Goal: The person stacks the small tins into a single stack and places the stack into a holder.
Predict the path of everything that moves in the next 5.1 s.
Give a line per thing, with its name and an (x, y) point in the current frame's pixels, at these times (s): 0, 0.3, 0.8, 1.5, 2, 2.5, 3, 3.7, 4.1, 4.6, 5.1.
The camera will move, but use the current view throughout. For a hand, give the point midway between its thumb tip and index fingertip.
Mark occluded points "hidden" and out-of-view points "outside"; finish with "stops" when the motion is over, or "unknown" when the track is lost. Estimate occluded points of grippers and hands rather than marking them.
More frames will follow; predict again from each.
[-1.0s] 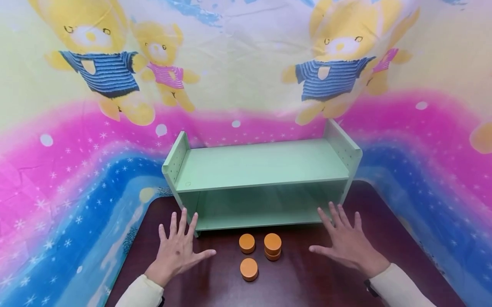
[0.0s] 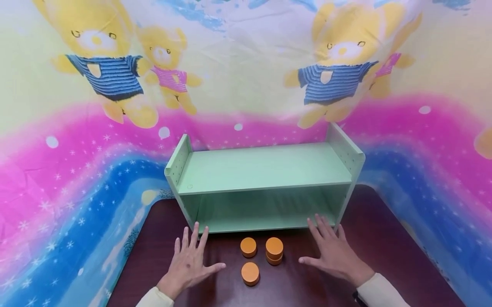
small round orange tin: (251, 274) (251, 274) (251, 274) (251, 274) (251, 274) (251, 274) (250, 273) (250, 273) (250, 271) (251, 264) (252, 254)
right hand: (307, 238) (304, 241) (301, 243) (290, 248) (283, 249) (279, 250) stops

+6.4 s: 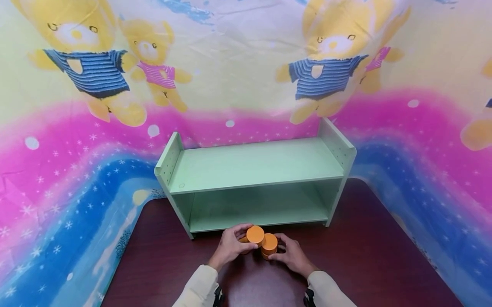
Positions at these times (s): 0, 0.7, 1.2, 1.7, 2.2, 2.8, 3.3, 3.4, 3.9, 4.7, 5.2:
small round orange tin: (255, 235) (261, 234) (267, 236) stops
left hand: (258, 236) (264, 235) (269, 236) (271, 236) (262, 234) (247, 239) (244, 241) (244, 242) (245, 244) (245, 244) (245, 239)

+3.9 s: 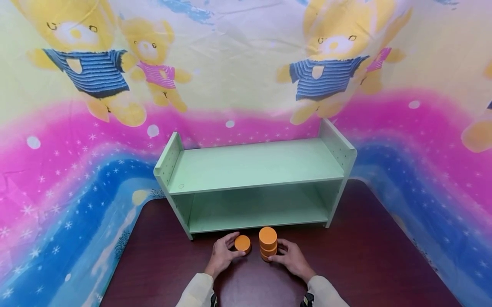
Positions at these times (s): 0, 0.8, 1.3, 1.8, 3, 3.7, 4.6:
small round orange tin: (242, 245) (243, 245) (243, 240) (243, 232) (252, 226) (260, 226) (267, 228)
left hand: (245, 245) (245, 245) (245, 240) (244, 232) (253, 224) (261, 224) (268, 227)

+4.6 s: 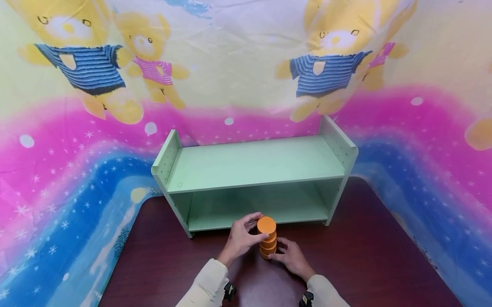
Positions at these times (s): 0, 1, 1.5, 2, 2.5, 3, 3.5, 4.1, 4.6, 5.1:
small round orange tin: (268, 238) (268, 238) (268, 238) (268, 238) (267, 238) (265, 237) (263, 235) (260, 232) (258, 228) (256, 225)
small round orange tin: (267, 227) (268, 228) (268, 228) (268, 228) (267, 227) (264, 226) (263, 223) (260, 219) (258, 215) (256, 212)
stacked pair of orange tins: (268, 251) (268, 251) (268, 251) (268, 251) (268, 251) (265, 250) (263, 248) (261, 245) (259, 242) (257, 240)
left hand: (268, 226) (262, 241) (266, 249) (268, 250) (268, 249) (266, 249) (263, 247) (262, 245) (259, 241) (256, 239)
right hand: (272, 249) (272, 248) (273, 249) (273, 249) (272, 249) (270, 248) (268, 246) (266, 244) (263, 241) (261, 239)

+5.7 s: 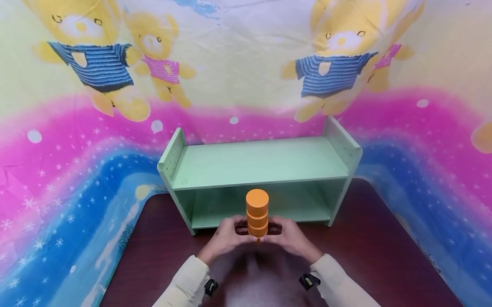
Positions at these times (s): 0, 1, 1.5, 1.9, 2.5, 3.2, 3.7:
small round orange tin: (258, 215) (256, 202) (256, 194) (256, 185) (256, 171) (255, 158) (254, 154)
small round orange tin: (258, 202) (256, 188) (256, 177) (255, 168) (255, 153) (254, 140) (253, 136)
stacked pair of orange tins: (258, 232) (257, 220) (258, 213) (257, 204) (256, 190) (255, 178) (255, 173)
left hand: (257, 231) (255, 219) (257, 212) (256, 203) (256, 190) (256, 177) (256, 172)
right hand: (263, 232) (261, 220) (262, 212) (261, 204) (260, 191) (260, 178) (260, 173)

